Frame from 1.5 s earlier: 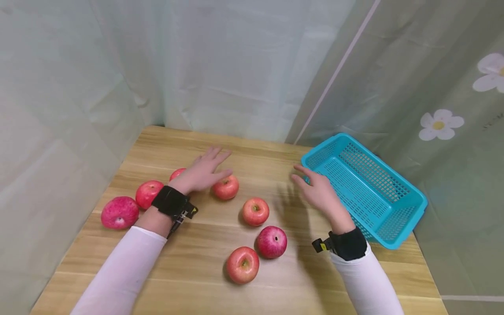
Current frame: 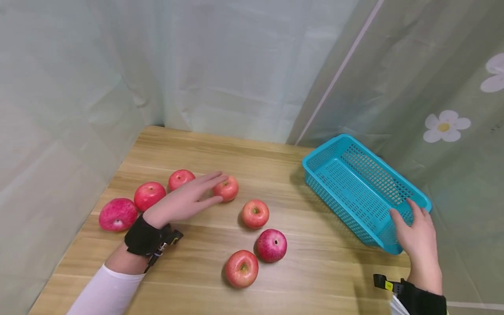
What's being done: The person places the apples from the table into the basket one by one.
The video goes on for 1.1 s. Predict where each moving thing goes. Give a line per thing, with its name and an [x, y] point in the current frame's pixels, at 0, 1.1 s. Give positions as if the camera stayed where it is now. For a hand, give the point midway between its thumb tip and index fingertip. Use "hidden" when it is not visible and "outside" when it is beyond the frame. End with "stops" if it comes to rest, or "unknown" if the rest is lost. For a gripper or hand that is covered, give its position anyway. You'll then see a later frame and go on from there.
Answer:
right hand: [397, 203] [412, 222]

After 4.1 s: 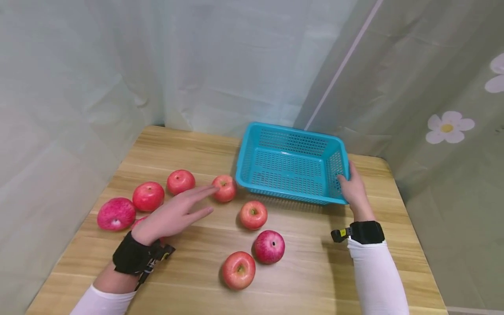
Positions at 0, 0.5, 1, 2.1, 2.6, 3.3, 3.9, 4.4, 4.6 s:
red-orange apple: [239, 270] [239, 270] [239, 270] [239, 270] [240, 272] [240, 269] [240, 266] [249, 243] [265, 221]
left hand: [207, 200] [217, 214] [232, 240] [237, 265] [237, 279] [238, 279] [240, 275] [249, 253] [265, 229]

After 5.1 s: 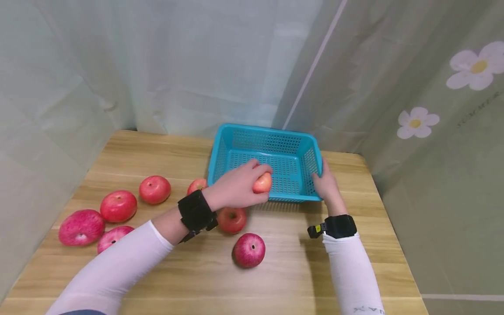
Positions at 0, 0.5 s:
red-orange apple: [261, 182] [268, 169]
left hand: [262, 187] [267, 173]

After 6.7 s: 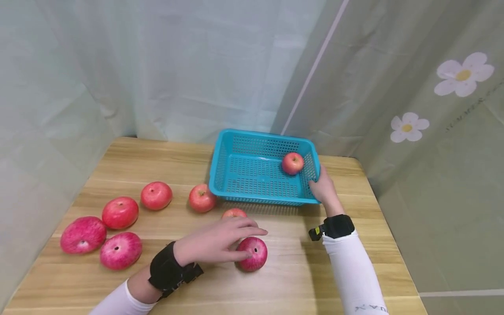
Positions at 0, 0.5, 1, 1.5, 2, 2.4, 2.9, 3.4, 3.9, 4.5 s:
dark pink apple: [252, 254] [252, 254] [253, 255] [254, 255] [254, 256] [253, 257] [260, 252] [267, 234] [276, 218] [281, 201]
left hand: [251, 246] [256, 268] [254, 266] [255, 266] [253, 266] [254, 266] [261, 259] [266, 240] [277, 222] [286, 210]

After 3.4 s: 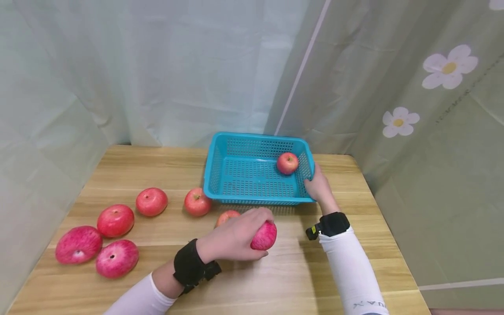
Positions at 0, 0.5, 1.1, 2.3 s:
dark pink apple: [262, 234] [270, 217] [275, 201] [276, 177]
left hand: [262, 240] [272, 222] [280, 210] [276, 181]

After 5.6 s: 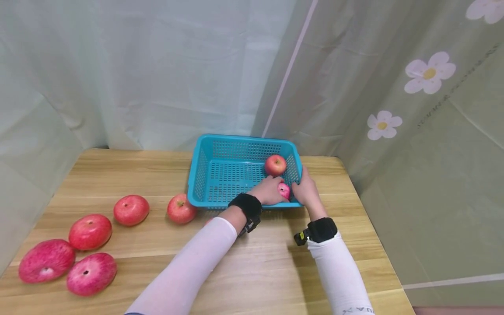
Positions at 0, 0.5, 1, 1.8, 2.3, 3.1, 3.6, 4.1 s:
left hand: [278, 192] [279, 191] [278, 191] [279, 187] [282, 184] [277, 177] [269, 193] [245, 203]

